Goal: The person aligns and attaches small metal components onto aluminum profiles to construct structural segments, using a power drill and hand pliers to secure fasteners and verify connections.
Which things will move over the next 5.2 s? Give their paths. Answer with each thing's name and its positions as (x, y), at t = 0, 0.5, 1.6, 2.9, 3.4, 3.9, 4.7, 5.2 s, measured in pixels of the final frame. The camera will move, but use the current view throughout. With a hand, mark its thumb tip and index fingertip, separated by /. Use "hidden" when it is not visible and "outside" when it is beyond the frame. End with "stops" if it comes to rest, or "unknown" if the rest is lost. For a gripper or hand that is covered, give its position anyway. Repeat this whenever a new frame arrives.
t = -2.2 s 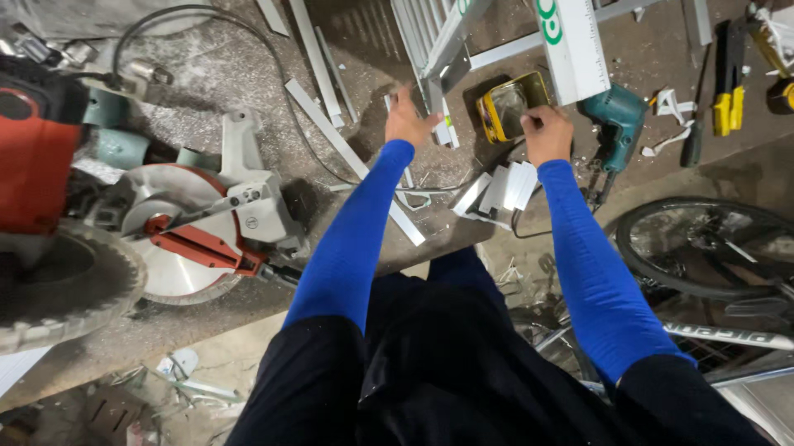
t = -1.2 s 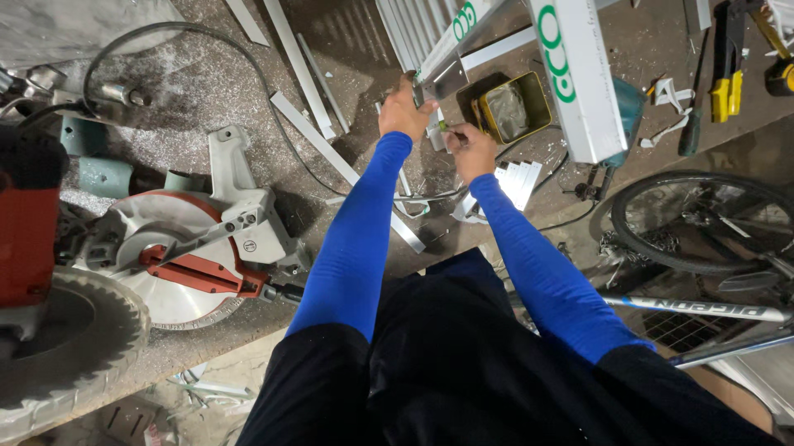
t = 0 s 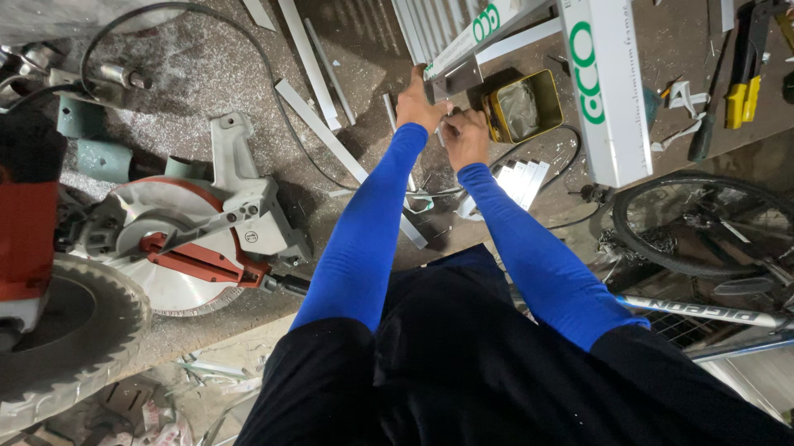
aluminum frame with green ECO logos: (486, 25) (487, 19) (501, 7) outside (552, 8) outside outside outside
right hand: (445, 126)/(446, 119) (446, 125)/(448, 121) (561, 28)/outside (433, 136)/(443, 117) (429, 116)/(443, 109) (443, 124)/(449, 106) (450, 119)/(449, 113) (443, 115)/(441, 105)

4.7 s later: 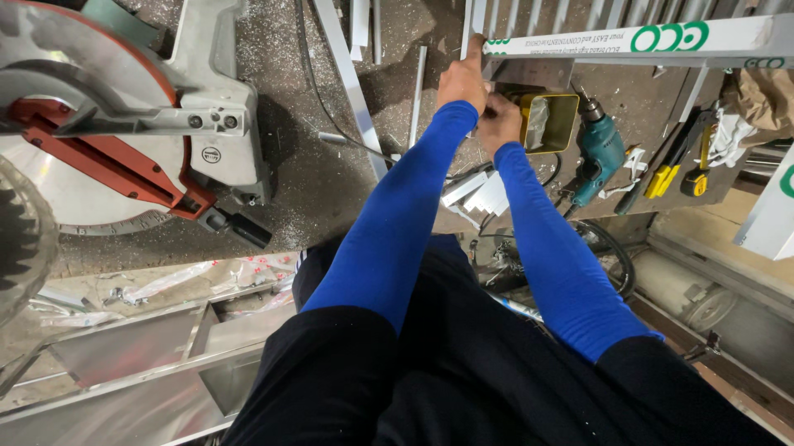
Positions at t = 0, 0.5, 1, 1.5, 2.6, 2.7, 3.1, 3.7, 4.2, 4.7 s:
aluminum frame with green ECO logos: (667, 38) (667, 39) (666, 40) (664, 36) (665, 44) (664, 49) (670, 47) (603, 58) (547, 64) (546, 54)
right hand: (475, 106)/(476, 100) (471, 99)/(471, 86) (485, 105)/(487, 92) (688, 120)/(718, 102) (777, 129)/outside (779, 132)/outside (548, 130)/(553, 126) (478, 161)/(491, 152) (465, 121)/(486, 114) (465, 117)/(488, 107)

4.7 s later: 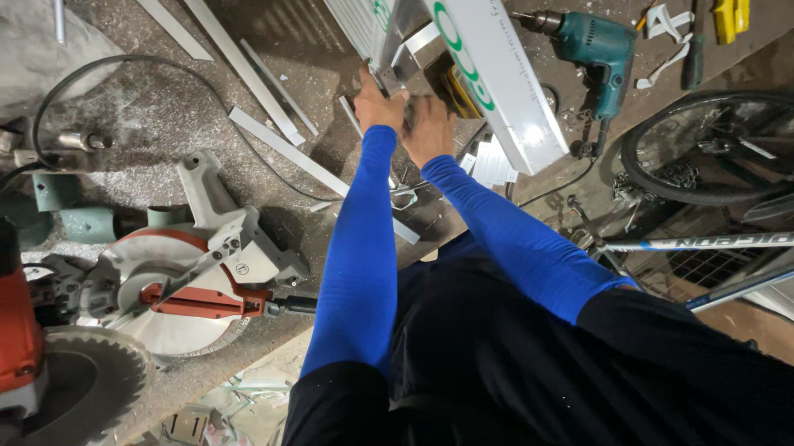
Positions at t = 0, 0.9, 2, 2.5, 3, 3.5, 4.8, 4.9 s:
aluminum frame with green ECO logos: (428, 25) (412, 22) outside (338, 2) (304, 35) outside (434, 11) (434, 13)
black rivet pliers with yellow handles: (731, 12) (731, 12) (731, 12) (731, 12) outside (740, 124) (454, 159) (454, 159)
left hand: (406, 96)/(361, 60) (404, 94)/(361, 58) (406, 96)/(368, 72) (412, 88)/(391, 76) (416, 92)/(387, 67) (417, 80)/(371, 52) (427, 93)/(380, 54) (426, 94)/(380, 55)
right hand: (403, 124)/(413, 104) (396, 125)/(408, 100) (505, 128)/(508, 124) (748, 26)/outside (727, 5)/outside (764, 169)/(729, 150) (468, 176)/(467, 192) (468, 174)/(468, 193)

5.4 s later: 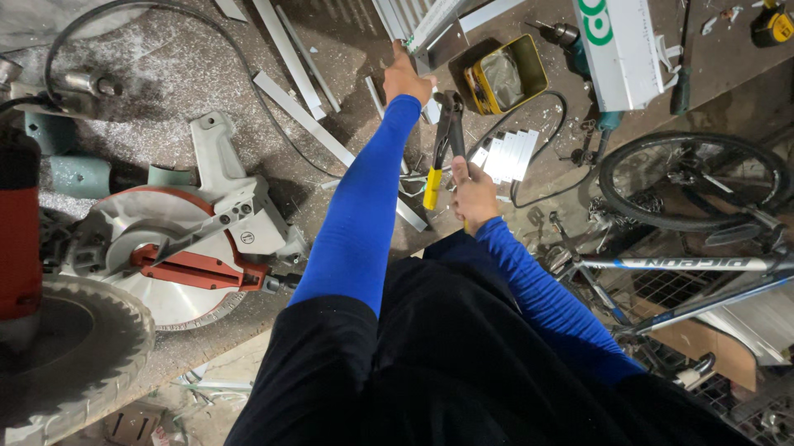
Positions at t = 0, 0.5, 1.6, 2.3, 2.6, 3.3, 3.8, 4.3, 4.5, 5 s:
aluminum frame with green ECO logos: (447, 10) (442, 12) (442, 22) (437, 26) (443, 22) (437, 28) (437, 18) (452, 8) outside outside
black rivet pliers with yellow handles: (448, 146) (444, 147) (435, 149) (434, 156) (428, 150) (425, 144) (427, 143) (427, 147) (416, 152) (431, 142)
right hand: (456, 158)/(451, 174) (459, 160)/(453, 176) (434, 162)/(422, 157) (426, 143)/(435, 150) (433, 129)/(414, 156) (421, 128)/(413, 154) (412, 142)/(424, 148) (424, 155)/(418, 150) (424, 144)/(423, 152) (476, 116)/(470, 107)

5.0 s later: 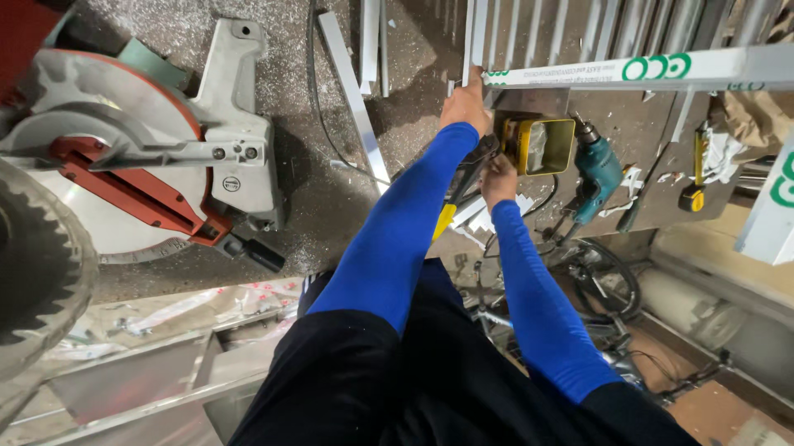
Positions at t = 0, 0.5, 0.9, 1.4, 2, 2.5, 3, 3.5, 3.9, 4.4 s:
aluminum frame with green ECO logos: (655, 68) (660, 73) (661, 71) (666, 63) (677, 71) (673, 73) (656, 75) (662, 91) (665, 85) (667, 80)
left hand: (482, 110)/(472, 62) (479, 108)/(470, 66) (480, 110)/(470, 69) (478, 107)/(469, 65) (480, 110)/(475, 70) (478, 113)/(474, 70) (480, 120)/(466, 73) (480, 105)/(470, 76) (481, 115)/(474, 80) (466, 73)/(457, 49)
right hand: (487, 165)/(485, 154) (484, 157)/(481, 147) (487, 153)/(484, 143) (517, 166)/(517, 156) outside outside (496, 122)/(515, 130) (481, 104)/(492, 89) (484, 105)/(496, 88) (482, 109)/(492, 105)

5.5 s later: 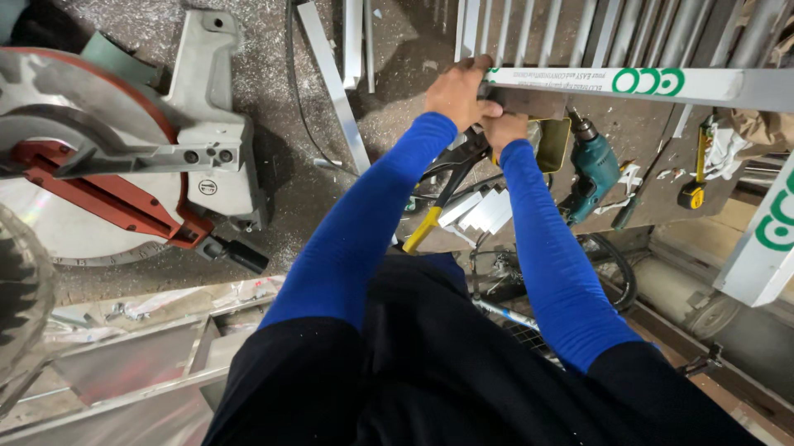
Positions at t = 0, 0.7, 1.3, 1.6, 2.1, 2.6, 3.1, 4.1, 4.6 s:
aluminum frame with green ECO logos: (648, 82) (673, 88) (693, 85) (673, 86) (644, 81) (657, 67) (658, 78) stops
left hand: (498, 112)/(488, 64) (492, 104)/(496, 62) (498, 99)/(473, 45) (513, 96)/(471, 56) (552, 101)/(541, 33) (556, 94)/(536, 62) (496, 96)/(462, 60) (496, 88)/(475, 52) (495, 92)/(474, 55)
right hand: (479, 109)/(486, 98) (476, 119)/(487, 114) (485, 120)/(490, 121) (481, 109)/(489, 94) (468, 109)/(482, 80) (464, 112)/(472, 101) (474, 115)/(479, 97) (738, 177)/(771, 168) (759, 175)/(793, 162)

